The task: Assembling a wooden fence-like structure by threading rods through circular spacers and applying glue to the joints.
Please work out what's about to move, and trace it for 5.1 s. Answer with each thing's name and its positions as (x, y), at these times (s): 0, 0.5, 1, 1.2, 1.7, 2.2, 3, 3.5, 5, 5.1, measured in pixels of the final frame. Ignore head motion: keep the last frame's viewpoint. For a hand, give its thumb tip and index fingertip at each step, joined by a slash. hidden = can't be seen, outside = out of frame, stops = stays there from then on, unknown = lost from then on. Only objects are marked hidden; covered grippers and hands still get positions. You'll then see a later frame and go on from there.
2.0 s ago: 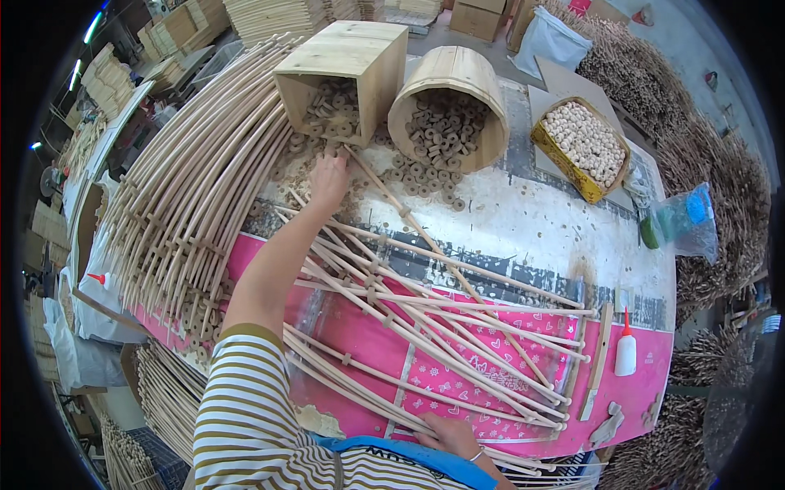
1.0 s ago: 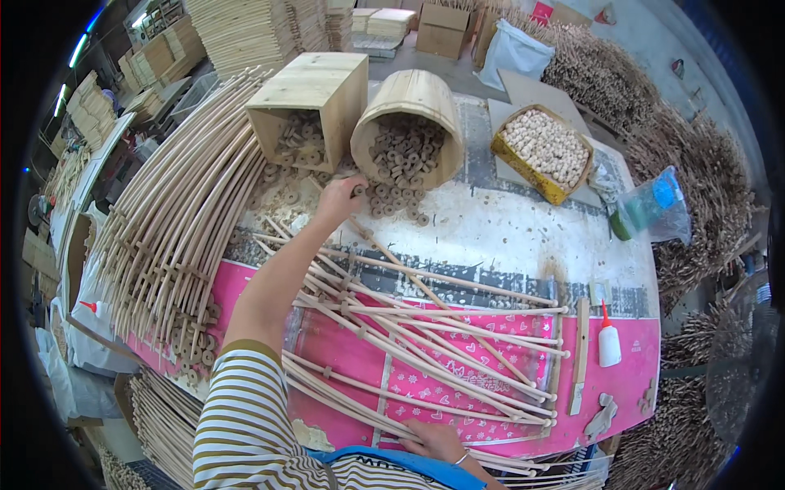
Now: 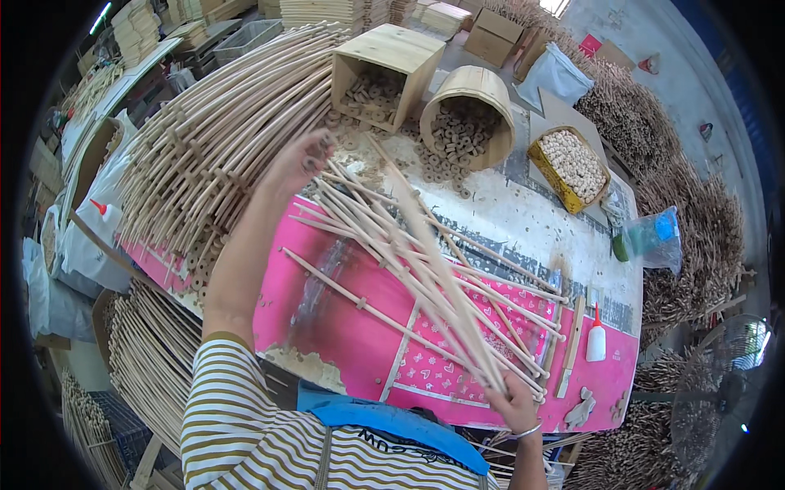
small bunch of wooden rods: (444, 279) (444, 253) (447, 203) (468, 180) (450, 229) (438, 247) (472, 191) (452, 245) (422, 261) (423, 261)
handful of ring spacers: (315, 153) (346, 189) (399, 205) (373, 206) (343, 180) (343, 186) (350, 200) (327, 187) (335, 203) (335, 203)
left hand: (322, 133)/(328, 138) (351, 168)/(357, 176) (407, 187)/(411, 194) (379, 186)/(387, 189) (341, 163)/(355, 158) (342, 160)/(350, 167) (355, 184)/(364, 179) (318, 158)/(341, 165) (342, 174)/(358, 166) (345, 176)/(360, 169)
right hand: (485, 391)/(486, 381) (481, 363)/(482, 354) (494, 298)/(497, 290) (510, 273)/(517, 266) (500, 315)/(500, 306) (483, 332)/(485, 325) (506, 275)/(511, 272) (493, 319)/(491, 311) (479, 322)/(475, 304) (479, 322)/(474, 305)

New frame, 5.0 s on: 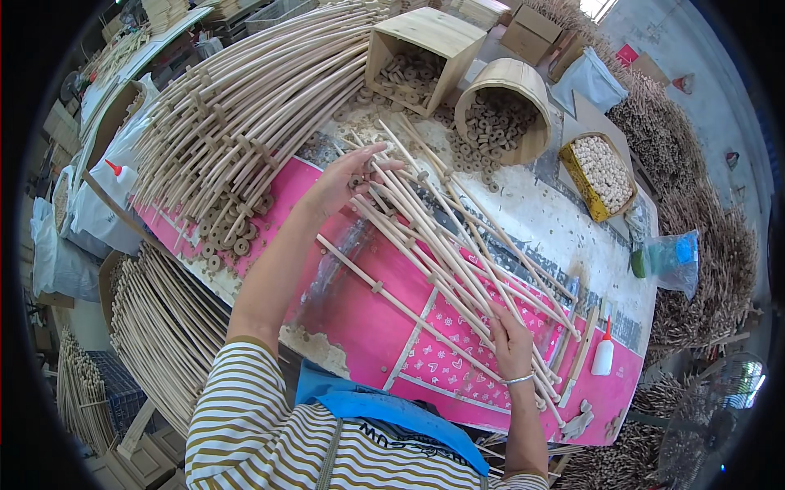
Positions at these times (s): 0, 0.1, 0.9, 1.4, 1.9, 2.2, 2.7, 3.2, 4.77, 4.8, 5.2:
bundle of rods with ring spacers: (435, 255) (435, 255) (463, 267) (463, 273) (443, 287) (436, 293) (443, 270) (469, 205) (458, 132) stops
left hand: (371, 152)/(388, 146) (374, 155)/(390, 149) (422, 193)/(426, 205) (493, 229)/(501, 211) (451, 246)/(441, 237) (438, 249)/(444, 232) (399, 263)/(455, 229) (443, 205)/(478, 169) (508, 260)/(528, 244) (508, 272)/(527, 256) (515, 338)/(533, 324)
right hand: (494, 321)/(492, 302) (494, 321)/(492, 302) (486, 313)/(505, 284) (505, 274)/(532, 251) (460, 378)/(497, 314) (469, 358)/(502, 307) (493, 320)/(500, 270) (529, 248)/(529, 209) (466, 480)/outside (467, 479)/outside (491, 447)/(488, 478)

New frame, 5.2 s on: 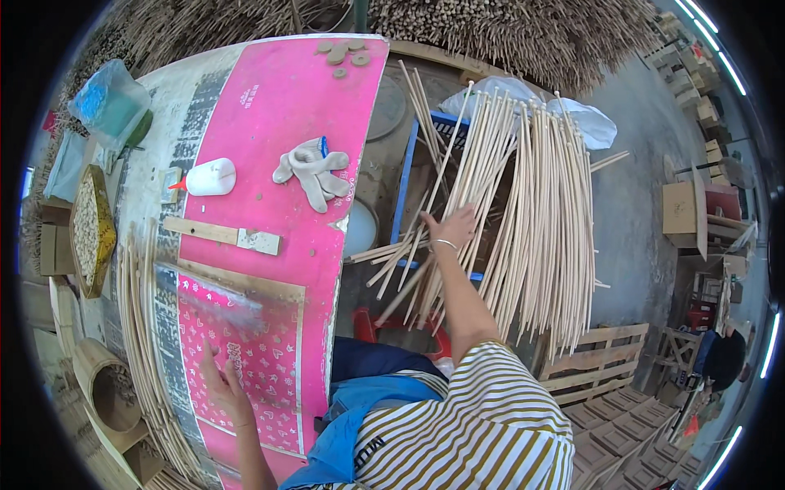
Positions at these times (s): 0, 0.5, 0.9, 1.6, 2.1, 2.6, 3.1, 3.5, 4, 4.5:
large bundle of plain wooden rods: (472, 190) (477, 200) (480, 208) (500, 203) (556, 174) hidden (124, 467) (254, 441) (266, 450) (258, 453)
left hand: (224, 359)/(203, 340) (239, 361)/(219, 343) (239, 365)/(223, 347) (243, 376)/(228, 359) (256, 383)/(237, 361) unknown
right hand: (423, 215)/(473, 205) (453, 235)/(498, 221) (459, 237)/(497, 223) (479, 221)/(479, 218) (502, 279)/(506, 257) outside (208, 448)/(187, 418) (278, 486)/(267, 477) (301, 418)/(250, 409) (281, 419)/(259, 391)

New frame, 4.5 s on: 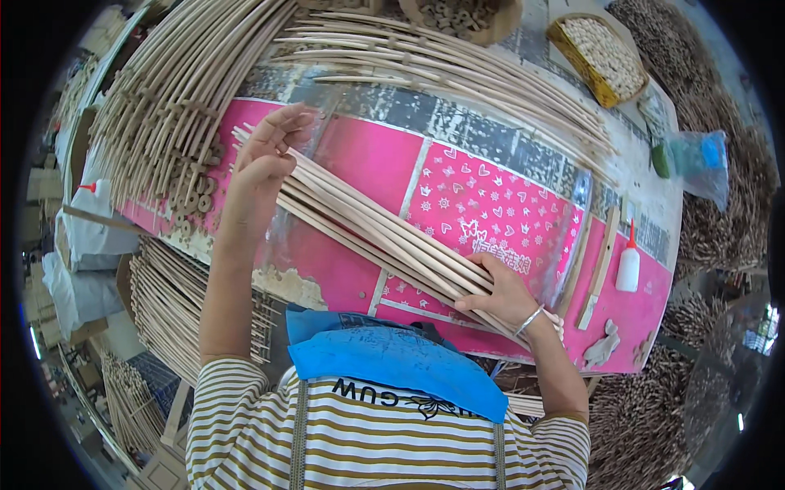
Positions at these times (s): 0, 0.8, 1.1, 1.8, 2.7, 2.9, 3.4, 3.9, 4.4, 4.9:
small bunch of wooden rods: hidden (398, 161) (446, 136) (446, 147) (511, 54) (515, 49) (596, 44) (629, 131) (622, 151) (603, 146)
single wooden rod: hidden hidden hidden (413, 172) (436, 182) (423, 190) (486, 115) stops
handful of ring spacers: hidden hidden hidden hidden hidden hidden hidden hidden (458, 22) (449, 0)
left hand: (284, 161)/(303, 110) (314, 182)/(334, 163) (303, 108)/(313, 98) (314, 53)/(333, 54) (430, 137)/(425, 105) (407, 181)/(411, 161) (456, 41)/(456, 25) (465, 31)/(472, 13) (460, 30)/(467, 19) outside
right hand: (456, 306)/(467, 266) (486, 275)/(495, 255) (514, 276)/(518, 259) (522, 298)/(526, 282) (570, 182)/(577, 170) (573, 170)/(579, 159) (617, 201)/(626, 193) (610, 288)/(618, 280) (598, 294)/(607, 288) (589, 302)/(598, 292)

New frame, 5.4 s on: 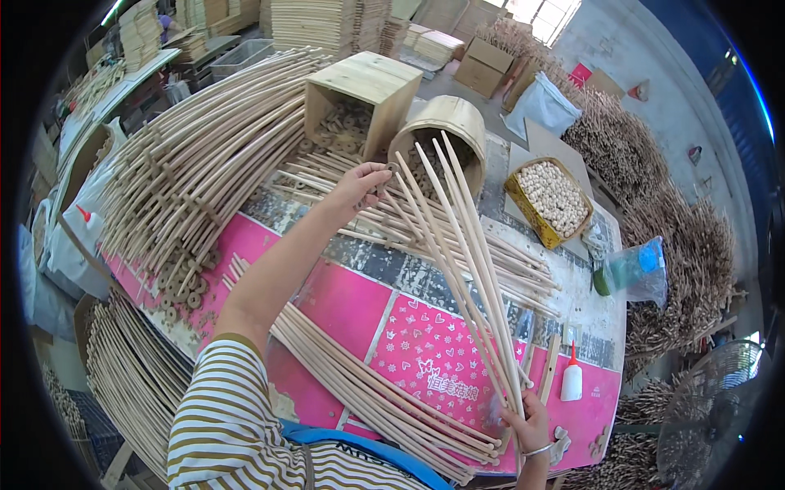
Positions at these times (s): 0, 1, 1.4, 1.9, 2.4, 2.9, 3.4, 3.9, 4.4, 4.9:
small bunch of wooden rods: (472, 269) (433, 285) (429, 286) (423, 284) (424, 255) (420, 256) (441, 212) (464, 216) (452, 251) (420, 264)
handful of ring spacers: (378, 186) (325, 222) (321, 229) (318, 233) (324, 231) (317, 240) (330, 258) (311, 233) (311, 216) (306, 221)
left hand: (388, 173)/(388, 171) (323, 198)/(330, 195) (318, 206)/(330, 196) (323, 209)/(334, 211) (334, 203)/(347, 204) (337, 213)/(345, 218) (344, 261)/(346, 246) (321, 212)/(329, 210) (313, 192)/(322, 195) (308, 192)/(316, 200)
right hand: (502, 412)/(509, 400) (480, 414)/(485, 399) (480, 415)/(485, 399) (476, 411)/(480, 395) (480, 385)/(484, 370) (476, 378)/(481, 366) (485, 314)/(490, 308) (494, 347)/(494, 334) (492, 383)/(491, 364) (480, 393)/(480, 381)

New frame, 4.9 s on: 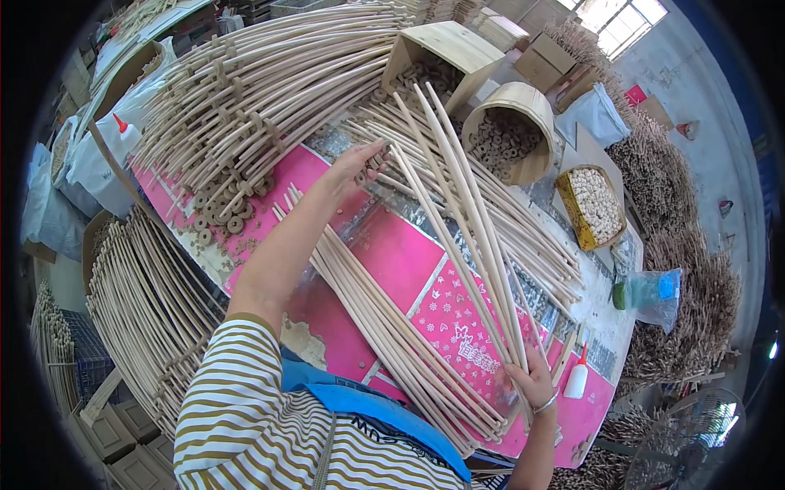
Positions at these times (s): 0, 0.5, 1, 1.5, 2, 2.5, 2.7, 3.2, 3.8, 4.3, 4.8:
small bunch of wooden rods: (478, 233) (480, 204) (502, 180) (466, 232) (463, 240) (461, 236) (461, 233) (508, 178) (468, 240) (468, 248) (476, 232)
handful of ring spacers: (372, 167) (401, 198) (358, 182) (350, 166) (351, 168) (356, 168) (364, 173) (394, 198) (351, 170) (352, 168) (377, 185)
left hand: (380, 139)/(386, 149) (425, 181)/(422, 188) (365, 152)/(372, 160) (357, 142)/(365, 143) (360, 148)/(364, 150) (365, 149)/(367, 150) (375, 153)/(376, 154) (411, 174)/(413, 179) (352, 142)/(364, 149) (359, 139)/(366, 154) (404, 160)/(410, 172)
right hand: (508, 367)/(508, 356) (507, 338)/(508, 328) (531, 299)/(530, 291) (504, 363)/(505, 360) (500, 365)/(499, 359) (495, 366)/(495, 361) (494, 357)/(495, 353) (534, 291)/(533, 281) (510, 356)/(514, 348) (506, 362)/(510, 353) (502, 352)/(507, 343)

